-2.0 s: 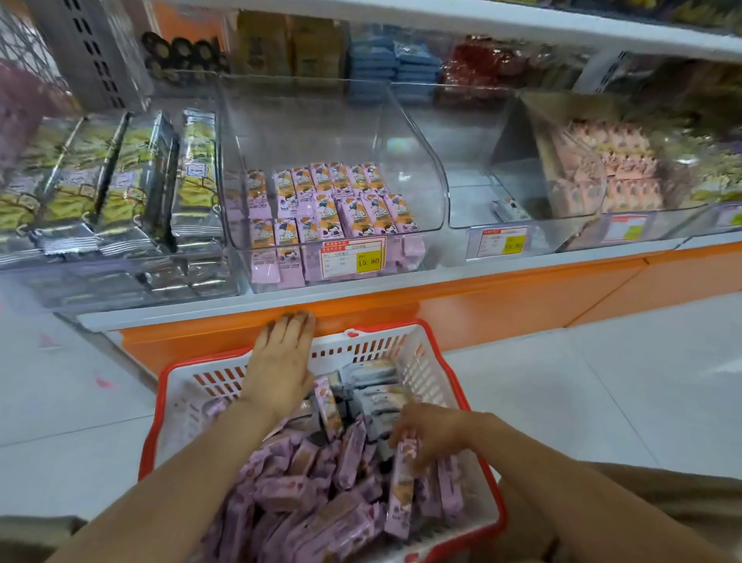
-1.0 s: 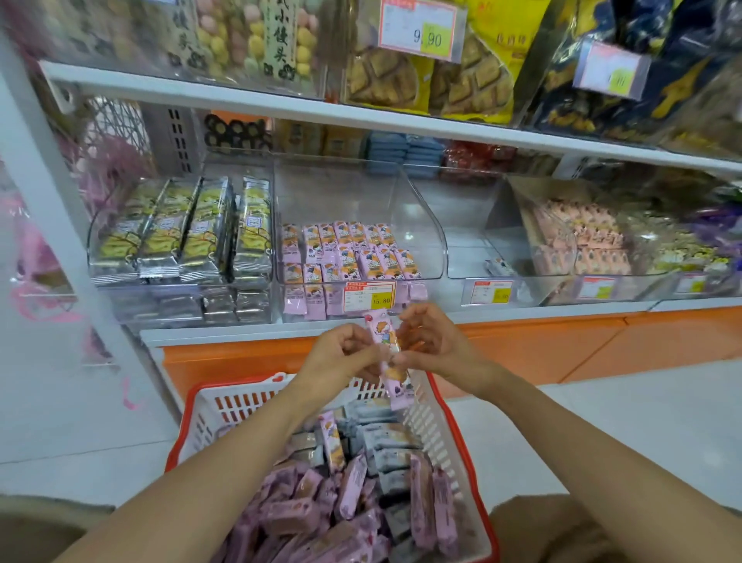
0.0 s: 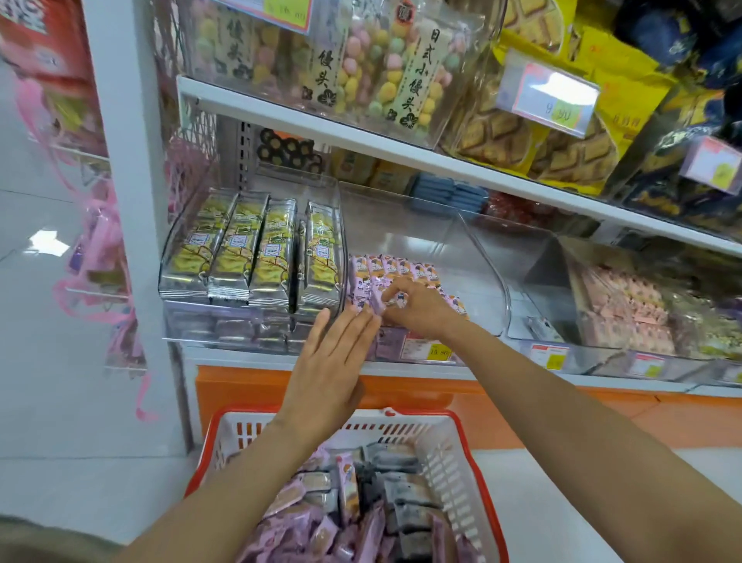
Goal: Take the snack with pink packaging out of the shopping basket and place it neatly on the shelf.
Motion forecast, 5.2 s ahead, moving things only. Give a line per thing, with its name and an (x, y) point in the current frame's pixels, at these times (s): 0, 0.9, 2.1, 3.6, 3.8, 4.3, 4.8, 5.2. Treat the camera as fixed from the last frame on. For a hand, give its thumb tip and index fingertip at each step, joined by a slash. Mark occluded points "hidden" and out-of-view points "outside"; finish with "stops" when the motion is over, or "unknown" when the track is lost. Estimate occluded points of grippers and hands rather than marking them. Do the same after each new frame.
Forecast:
pink snack bar packet: (381, 293) (391, 305) stops
pink snack bar packet: (371, 532) (371, 532) (386, 453) (366, 302) stops
left hand: (350, 383)/(370, 318) (346, 441)/(361, 384) (378, 433)/(387, 426) (336, 385)/(357, 322) (336, 383)/(359, 320) (313, 444)/(331, 389) (308, 467)/(316, 406) (308, 460)/(320, 401)
right hand: (383, 309)/(382, 301) (403, 492)/(393, 477) (397, 445)/(401, 420) (369, 311)/(371, 303) (370, 308)/(369, 306) (383, 400)/(376, 391) (342, 541)/(332, 518) (349, 532)/(345, 510)

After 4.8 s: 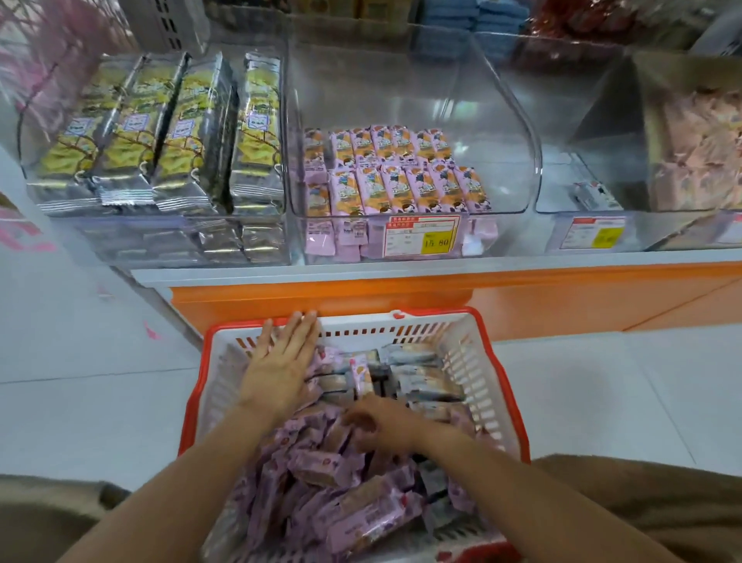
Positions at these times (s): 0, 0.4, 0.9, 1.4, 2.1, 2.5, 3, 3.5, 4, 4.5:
pink snack bar packet: (337, 434) (337, 434) (374, 363) (381, 310) (320, 173) (315, 193) stops
pink snack bar packet: (320, 467) (320, 467) (320, 467) (320, 467) (320, 467) (320, 467) (320, 467) (320, 467) (343, 422) (391, 346)
left hand: (315, 375)/(312, 317) (314, 368)/(316, 312) (370, 352)/(384, 341) (370, 320)/(388, 318) (299, 310)/(288, 228) (298, 309)/(291, 228) (312, 329)/(328, 271) (308, 366)/(311, 306) (316, 357)/(322, 321) (363, 326)/(369, 322)
right hand: (355, 439)/(345, 418) (360, 431)/(356, 412) (384, 326)/(394, 307) (386, 359)/(410, 325) (318, 174)/(328, 165) (309, 185)/(317, 211) (355, 184)/(337, 182) (346, 430)/(353, 415) (359, 414)/(363, 398) (408, 366)/(410, 334)

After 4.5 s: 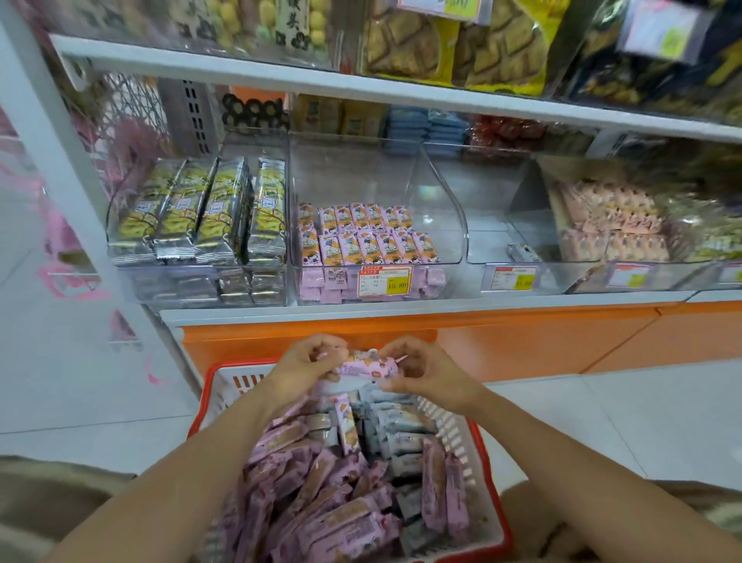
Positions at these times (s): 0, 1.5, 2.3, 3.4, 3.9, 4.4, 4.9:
pink snack bar packet: (365, 366) (377, 254) (404, 212) stops
pink snack bar packet: (347, 424) (347, 424) (347, 424) (347, 424) (347, 424) (345, 412) (349, 382)
left hand: (344, 354)/(348, 351) (369, 263)/(365, 258) (333, 293)/(347, 256) (339, 338)/(349, 309) (307, 398)/(306, 344) (301, 390)/(308, 339) (301, 381)/(315, 325)
right hand: (378, 380)/(379, 357) (393, 283)/(396, 253) (410, 220)/(412, 211) (363, 239)/(350, 235) (359, 409)/(357, 397) (334, 437)/(333, 419) (353, 401)/(347, 375)

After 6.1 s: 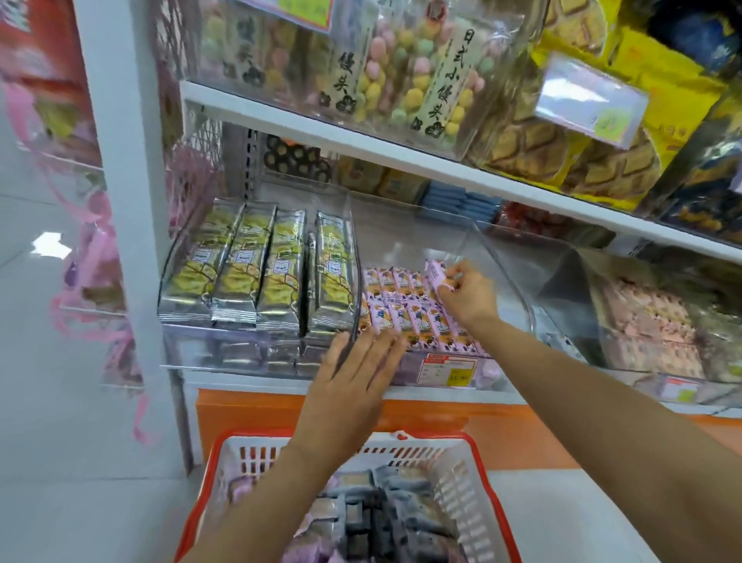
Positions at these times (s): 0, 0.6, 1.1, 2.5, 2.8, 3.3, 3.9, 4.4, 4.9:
pink snack bar packet: outside outside outside (397, 475) (418, 448) (474, 333) (423, 282) stops
left hand: (364, 397)/(390, 334) (365, 380)/(391, 335) (346, 463)/(365, 408) (401, 489)/(393, 458) (410, 447)/(415, 425) (381, 401)/(400, 345) (366, 386)/(390, 339) (366, 380)/(392, 337) (334, 452)/(349, 396)
right hand: (443, 287)/(449, 276) (433, 292)/(441, 278) (411, 389)/(404, 386) (408, 452)/(407, 454) (431, 478)/(432, 428) (484, 356)/(493, 342) (425, 279)/(430, 276) (424, 282)/(425, 277) (419, 380)/(407, 379)

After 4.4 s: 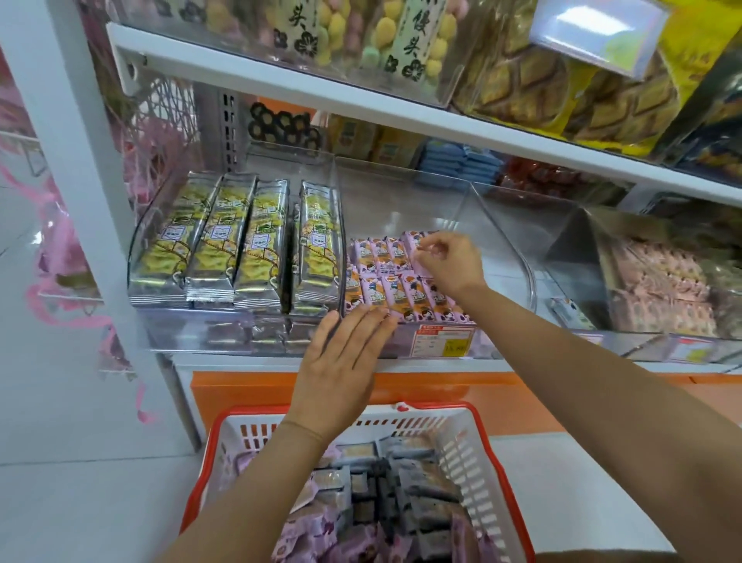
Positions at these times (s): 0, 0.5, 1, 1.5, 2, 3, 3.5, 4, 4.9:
pink snack bar packet: hidden (289, 505) (289, 505) (301, 512) (371, 427) (429, 254) (399, 250) stops
left hand: (357, 355)/(382, 310) (329, 428)/(342, 372) (269, 456)/(289, 385) (274, 449)/(293, 380) (370, 431)/(371, 421) (360, 375)/(386, 311) (365, 358)/(384, 310) (368, 369)/(388, 311) (277, 450)/(291, 384)
right hand: (417, 251)/(418, 246) (411, 352)/(397, 352) (329, 495)/(326, 484) (310, 514)/(324, 514) (373, 407)/(377, 406) (443, 261)/(447, 250) (404, 245)/(405, 248) (418, 248)/(409, 239) (334, 449)/(338, 440)

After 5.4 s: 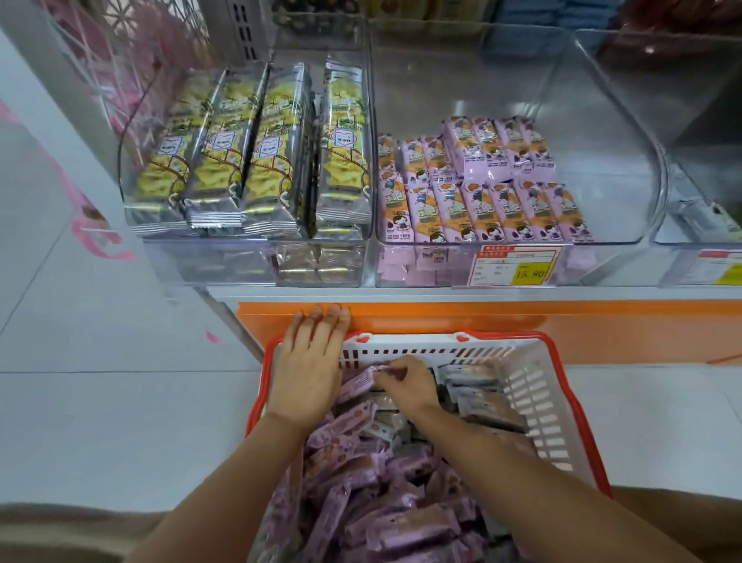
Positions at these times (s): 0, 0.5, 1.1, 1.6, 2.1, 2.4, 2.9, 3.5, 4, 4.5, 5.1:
pink snack bar packet: (362, 382) (396, 371) (445, 318) (474, 135) (435, 153) stops
pink snack bar packet: (342, 425) (342, 425) (342, 425) (342, 425) (342, 425) (342, 425) (342, 425) (342, 425) (349, 417) (401, 405) (475, 340)
left hand: (327, 363)/(339, 311) (392, 367)/(398, 339) (419, 314)/(428, 316) (389, 318)/(419, 234) (399, 310)/(423, 230) (397, 311)/(426, 232) (335, 391)/(348, 321) (326, 385)/(344, 316) (332, 383)/(348, 314) (399, 370)/(415, 379) (457, 303)/(433, 310)
right hand: (374, 372)/(384, 371) (405, 354)/(415, 343) (477, 373)/(496, 335) (481, 159)/(499, 131) (436, 168)/(445, 154) (451, 148)/(454, 138) (400, 360)/(394, 355) (359, 405)/(363, 387) (370, 395)/(375, 390) (429, 356)/(426, 340) (472, 373)/(492, 329)

